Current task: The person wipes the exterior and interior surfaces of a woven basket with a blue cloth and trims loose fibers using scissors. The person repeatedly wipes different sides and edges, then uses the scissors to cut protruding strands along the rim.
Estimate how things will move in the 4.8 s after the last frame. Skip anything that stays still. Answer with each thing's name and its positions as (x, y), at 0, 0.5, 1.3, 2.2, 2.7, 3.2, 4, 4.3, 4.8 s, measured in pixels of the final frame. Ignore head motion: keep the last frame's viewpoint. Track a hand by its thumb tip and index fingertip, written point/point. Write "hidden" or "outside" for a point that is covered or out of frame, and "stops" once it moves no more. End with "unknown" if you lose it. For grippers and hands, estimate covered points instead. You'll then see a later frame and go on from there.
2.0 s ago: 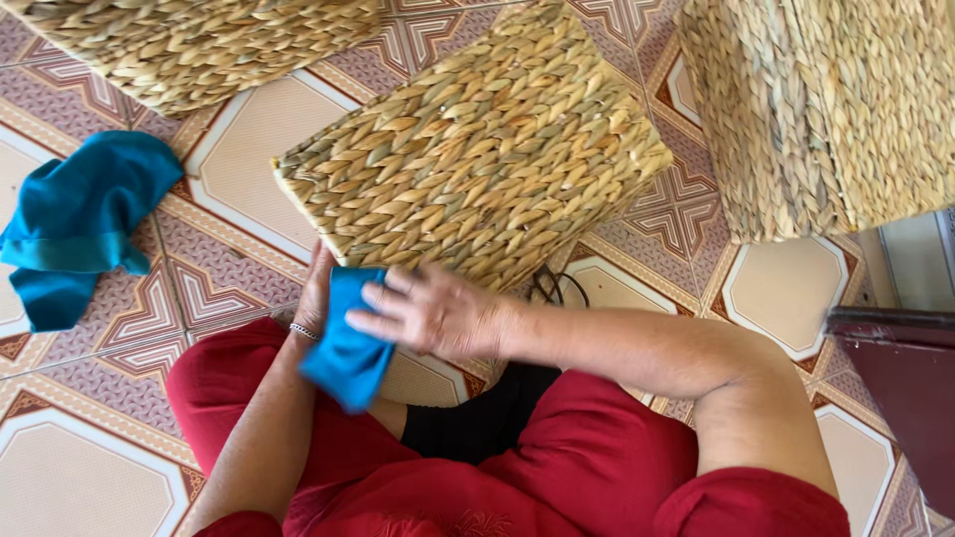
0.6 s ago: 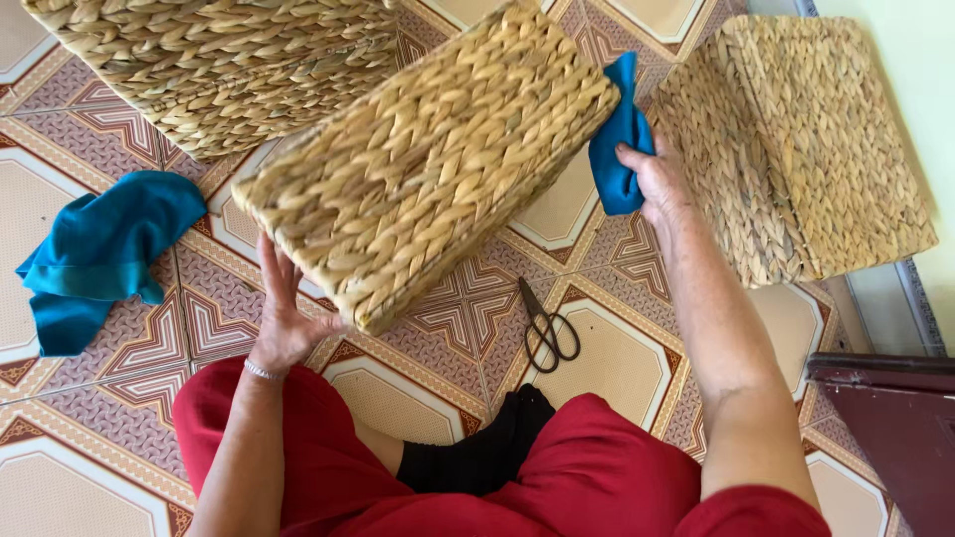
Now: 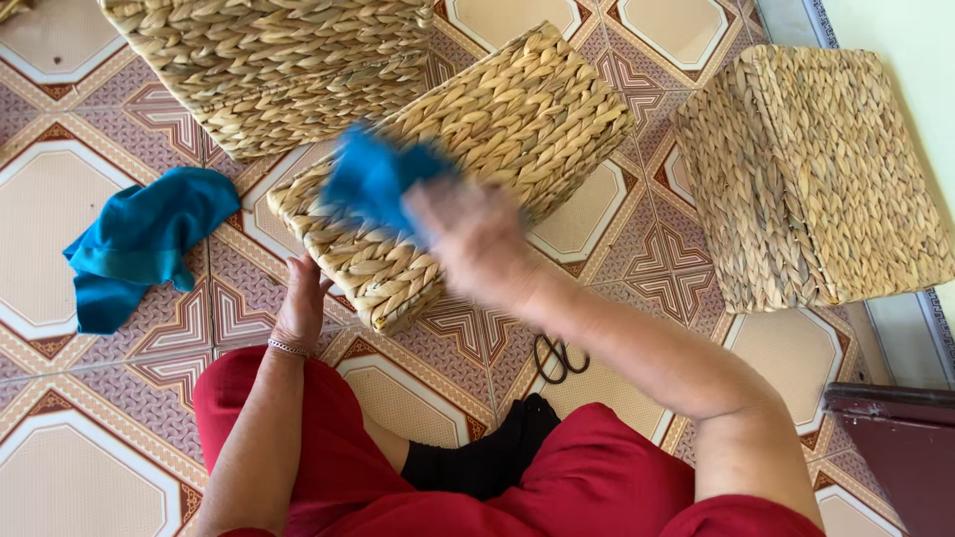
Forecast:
woven rectangular basket: (455, 172) (446, 176) (455, 180) (443, 182) (468, 151) (468, 160) (474, 165) (477, 157) (471, 173)
small blue wiping cloth: (382, 182) (575, 56) (584, 38) (552, 54) (380, 263) (370, 163) (318, 176) (346, 269) (475, 100)
left hand: (292, 259)/(319, 235) (317, 263)/(325, 248) (319, 261)/(331, 245) (319, 262)/(330, 247) (317, 268)/(329, 251) (318, 267)/(331, 251) (319, 263)/(327, 249) (322, 261)/(333, 246) (314, 258)/(321, 258)
right hand: (448, 226)/(425, 199) (570, 83)/(576, 49) (573, 80)/(601, 51) (556, 126)/(567, 117) (437, 222)/(433, 205) (441, 205)/(428, 181) (392, 220)/(381, 197) (412, 229)/(381, 214) (519, 159)/(508, 118)

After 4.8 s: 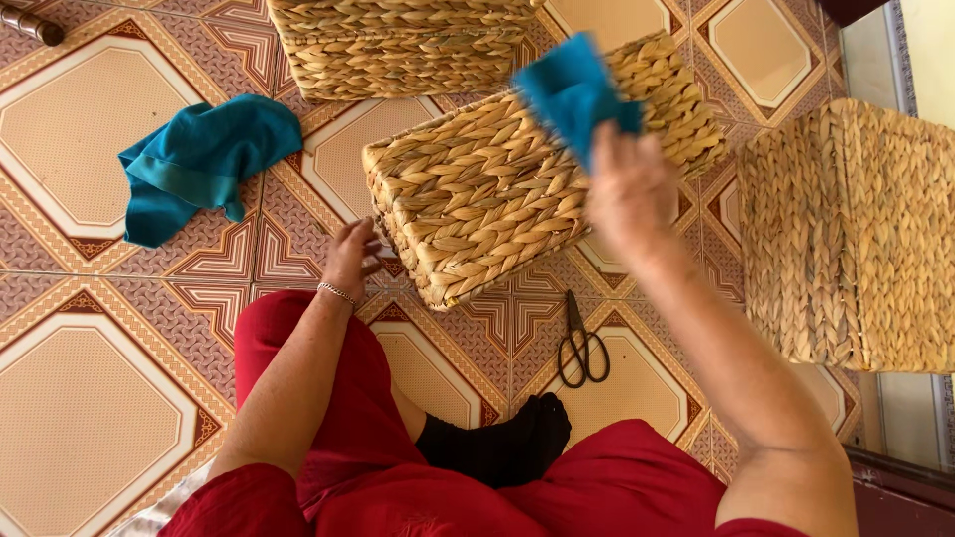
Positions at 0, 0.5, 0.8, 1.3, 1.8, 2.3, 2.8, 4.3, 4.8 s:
woven rectangular basket: (537, 172) (537, 171) (543, 167) (492, 116) (592, 51) (619, 40) (604, 72) (618, 28) (624, 49)
small blue wiping cloth: (576, 98) (557, 128) (707, 91) (705, 88) (876, 3) outside (633, 27) (554, 71) outside
left hand: (368, 220)/(372, 222) (380, 232)/(394, 248) (372, 220)/(399, 233) (381, 228)/(347, 192) (546, 172)/(490, 80) (605, 150)/(552, 21) (624, 186)/(599, 71) (569, 183)/(553, 98) (552, 181)/(543, 105)
right hand: (602, 166)/(605, 123) (622, 160)/(611, 139) (727, 131)/(746, 117) (706, 114)/(709, 105) (867, 14)/outside (628, 95)/(599, 13) (666, 122)/(661, 63) (602, 158)/(577, 100) (691, 20)/outside

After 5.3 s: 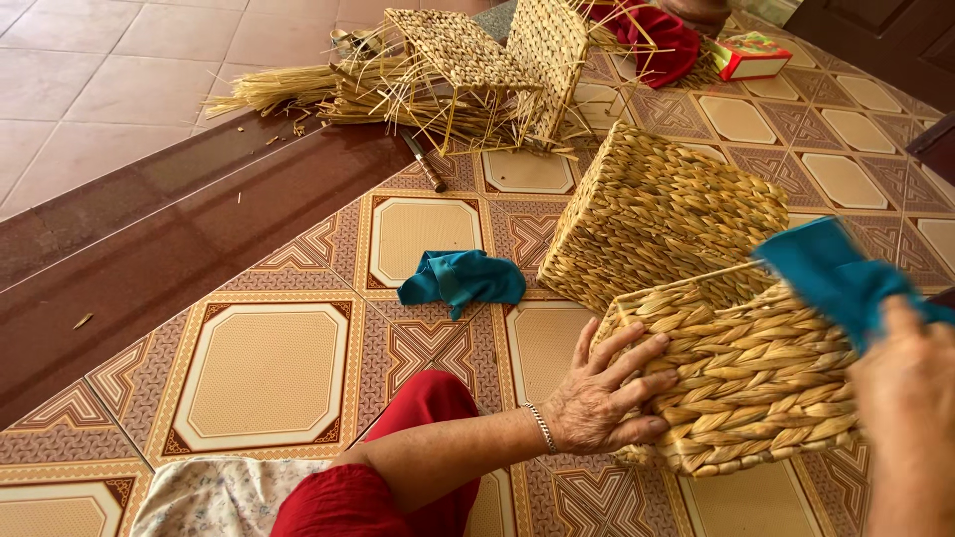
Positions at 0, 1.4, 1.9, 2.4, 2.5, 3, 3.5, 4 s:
woven rectangular basket: (754, 365) (760, 335) (752, 355) (743, 365) (744, 360) (737, 369) (706, 348) (701, 357)
small blue wiping cloth: (843, 280) (647, 316) (695, 279) (836, 243) (801, 241) (817, 258) (643, 335) (708, 303)
left hand: (664, 429)/(674, 377) (596, 283)/(606, 313) (598, 288)/(608, 322) (605, 288)/(602, 325) (606, 285)/(605, 324) (606, 293)/(605, 330) (562, 301)/(561, 329) (559, 293)/(572, 315)
right hand: (865, 358)/(877, 306) (666, 383)/(651, 342) (723, 352)/(722, 303) (843, 302)/(866, 268) (791, 313)/(810, 269) (844, 331)/(863, 290) (669, 394)/(672, 357) (701, 363)/(715, 333)

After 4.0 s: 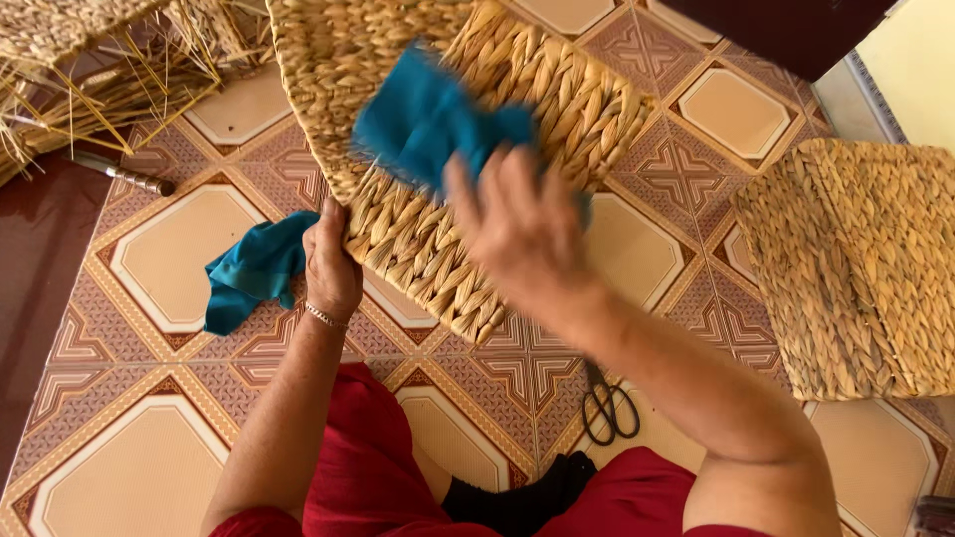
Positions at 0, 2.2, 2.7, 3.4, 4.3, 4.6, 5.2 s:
woven rectangular basket: (500, 172) (573, 252) (595, 261) (551, 270) (547, 275) stops
small blue wiping cloth: (440, 127) hidden (559, 321) (695, 292) (714, 385) stops
black metal scissors: (604, 403) (604, 403) (604, 403) (604, 403) (599, 409) (587, 411) (574, 424)
left hand: (327, 204)/(360, 216) (630, 344)/(627, 329) (503, 304)/(473, 266) (471, 309)/(448, 272) (486, 346)/(500, 326) (527, 368)/(537, 350) (538, 363)/(562, 352)

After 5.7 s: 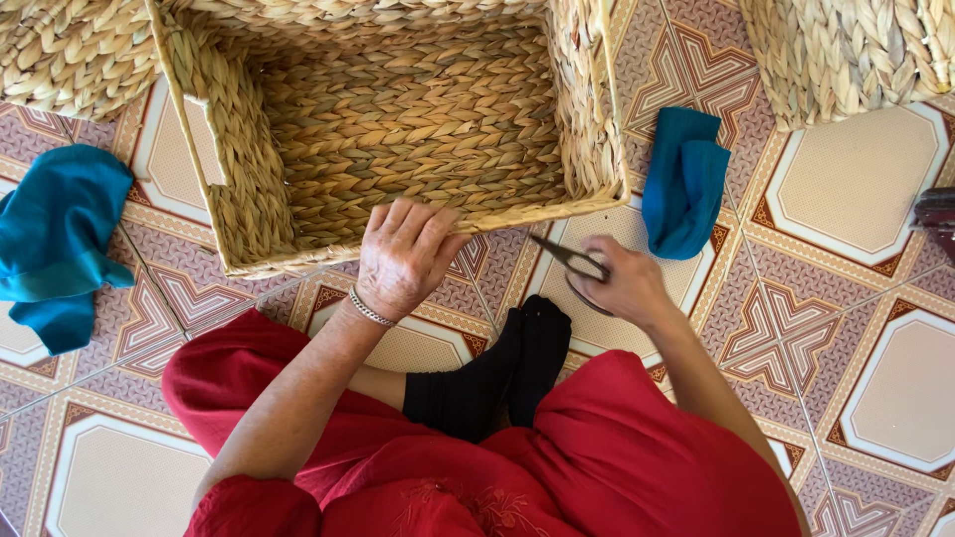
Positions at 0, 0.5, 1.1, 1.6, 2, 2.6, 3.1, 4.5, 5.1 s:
woven rectangular basket: (400, 119) (389, 111) (385, 114) (391, 115) (392, 117) (400, 86) (421, 160) (433, 163) (436, 165)
black metal scissors: (576, 264) (544, 249) (526, 244) (533, 243) (534, 243) (614, 201) (612, 186) (613, 213) (658, 217)
left hand: (462, 231)/(454, 215) (415, 237)/(415, 217) (418, 238)/(412, 235) (419, 240)/(417, 235) (419, 243)/(417, 235) (409, 145)/(393, 147) (426, 124)/(444, 87) (502, 134)/(499, 107) (499, 124)/(502, 108)
right hand: (577, 282)/(587, 246) (560, 287)/(551, 217) (555, 284)/(539, 218) (558, 277)/(538, 215) (556, 273)/(546, 211) (597, 227)/(635, 148) (581, 220)/(606, 139) (586, 256)/(609, 167) (601, 241)/(599, 188)

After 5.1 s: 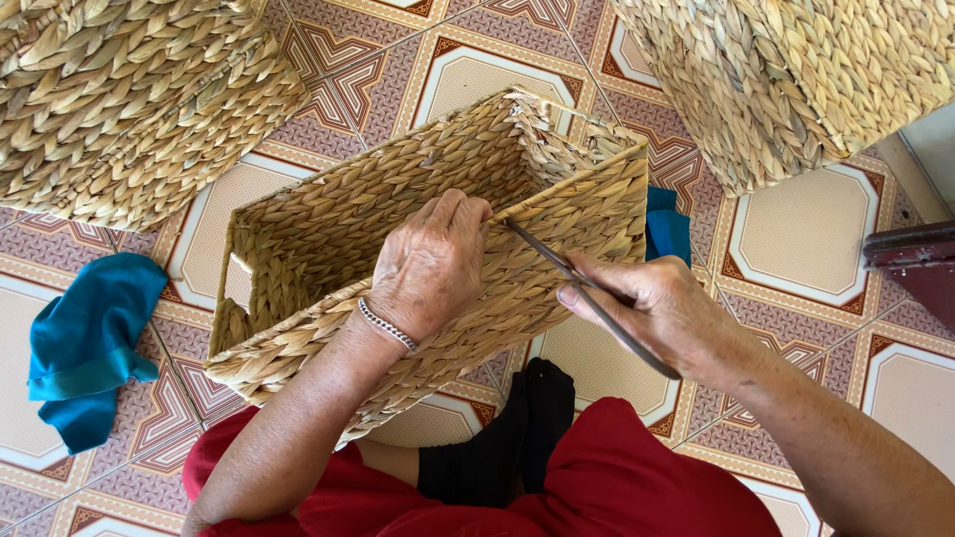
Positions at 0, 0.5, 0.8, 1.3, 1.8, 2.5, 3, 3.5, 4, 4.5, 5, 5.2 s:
woven rectangular basket: (433, 261) (431, 262) (428, 262) (418, 264) (424, 269) (434, 280) (408, 281) (397, 268) (409, 282) (410, 231) (420, 231) (434, 221)
small blue wiping cloth: (666, 230) (666, 230) (666, 230) (666, 230) (666, 230) (666, 230) (666, 230) (658, 204) (666, 198) (549, 160) (457, 51) (264, 158)
black metal scissors: (579, 283) (587, 276) (597, 275) (692, 280) (615, 323) (582, 379) (575, 374) (561, 339) stops
left hand: (479, 227)/(480, 215) (487, 220)/(479, 216) (482, 214)/(477, 212) (467, 191)/(463, 202) (479, 208)/(475, 209) (518, 325)/(519, 300) (496, 355)/(498, 337) (493, 354)/(494, 340) (298, 351)/(216, 331) (338, 347)/(292, 299) (302, 341)/(291, 287) (326, 358)/(304, 289)
right hand: (570, 309)/(563, 267) (578, 294)/(570, 265) (574, 285)/(566, 262) (631, 282)/(646, 230) (598, 319)/(615, 293) (648, 292)/(599, 286) (603, 289)/(589, 280) (639, 245)/(665, 213) (674, 233)/(684, 201) (586, 162)/(574, 121) (473, 41)/(478, 19) (338, 178)/(302, 153)

